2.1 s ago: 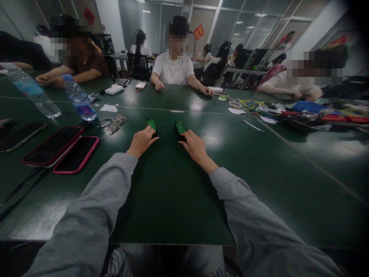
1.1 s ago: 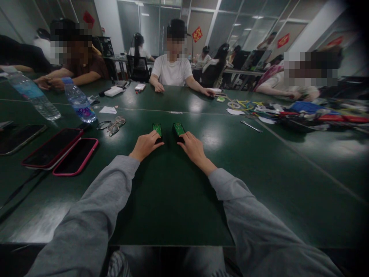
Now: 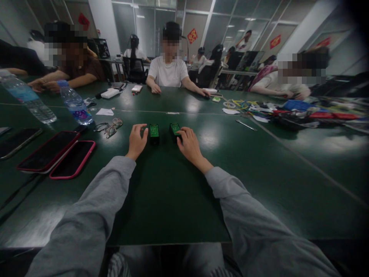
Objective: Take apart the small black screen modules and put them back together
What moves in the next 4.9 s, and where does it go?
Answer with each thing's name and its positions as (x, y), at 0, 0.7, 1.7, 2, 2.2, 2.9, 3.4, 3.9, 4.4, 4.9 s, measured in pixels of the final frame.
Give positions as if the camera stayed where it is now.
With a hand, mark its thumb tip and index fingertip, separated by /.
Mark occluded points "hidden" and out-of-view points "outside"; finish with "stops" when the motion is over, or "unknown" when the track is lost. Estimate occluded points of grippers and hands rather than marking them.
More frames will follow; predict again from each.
green circuit board with small screen: (154, 132) (149, 134) (143, 133) (142, 132) (142, 132) (141, 132) (143, 131) (147, 132) stops
black plastic module case: (155, 137) (149, 134) (149, 131) (149, 129) (155, 125) (157, 132) stops
left hand: (147, 130)/(147, 126) (150, 127)/(151, 132) (141, 125)/(149, 127) (137, 125)/(148, 126) (134, 126)/(145, 126) (135, 127)/(146, 126) (140, 128)/(151, 128) (140, 129)/(141, 126) (145, 129)/(147, 126) (163, 140)/(169, 137)
right hand: (179, 139)/(177, 134) (155, 144)/(147, 131) (146, 140)/(154, 126) (148, 137)/(157, 122) (153, 133)/(162, 120) (154, 135)/(160, 126) (142, 144)/(142, 136) (147, 142)/(148, 136) (155, 136)/(154, 129) (176, 136)/(183, 130)

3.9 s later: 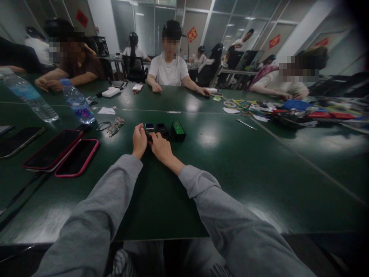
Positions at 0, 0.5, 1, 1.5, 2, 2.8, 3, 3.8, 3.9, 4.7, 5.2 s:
green circuit board with small screen: (178, 129) (178, 129) (179, 129) (170, 139) (168, 140) (165, 140) (164, 141) (165, 138) (165, 138) (164, 135) (176, 126)
black plastic module case: (178, 134) (178, 134) (178, 133) (167, 133) (171, 137) (167, 139) (167, 138) (185, 130) (185, 129) (190, 130) (190, 130)
left hand: (142, 128)/(144, 125) (148, 128)/(150, 125) (166, 139)/(172, 135) unknown
right hand: (150, 141)/(150, 135) (158, 135)/(157, 127) (178, 135)/(185, 129) (173, 146)/(170, 133) (168, 145)/(177, 130) (166, 149)/(167, 132) (166, 149)/(168, 131) (185, 134)/(189, 125) (185, 134)/(189, 126) (165, 143)/(166, 129) (176, 132)/(179, 122)

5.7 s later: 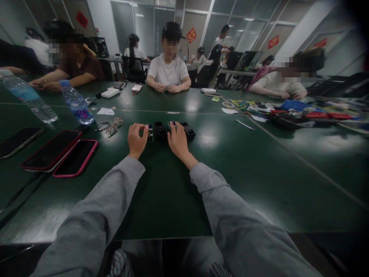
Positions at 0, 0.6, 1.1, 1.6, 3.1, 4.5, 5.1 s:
left hand: (147, 126)/(147, 129) (155, 135)/(155, 131) (160, 140)/(161, 132) (159, 140)/(161, 132) (161, 140)/(162, 133) (136, 132)/(138, 124) (139, 137)/(141, 132)
right hand: (169, 133)/(171, 123) (164, 142)/(161, 133) (176, 141)/(175, 132) (174, 141)/(173, 132) (179, 139)/(175, 133) (193, 131)/(193, 125) (185, 137)/(189, 128)

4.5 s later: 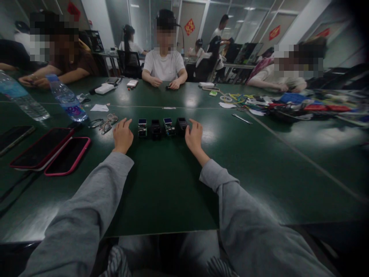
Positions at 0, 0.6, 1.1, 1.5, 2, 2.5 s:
left hand: (129, 129)/(132, 120) (133, 133)/(135, 128) stops
right hand: (188, 126)/(188, 120) (180, 132)/(184, 123) (180, 132)/(183, 123) (187, 126)/(192, 123) (189, 126)/(190, 124) (184, 128)/(190, 122)

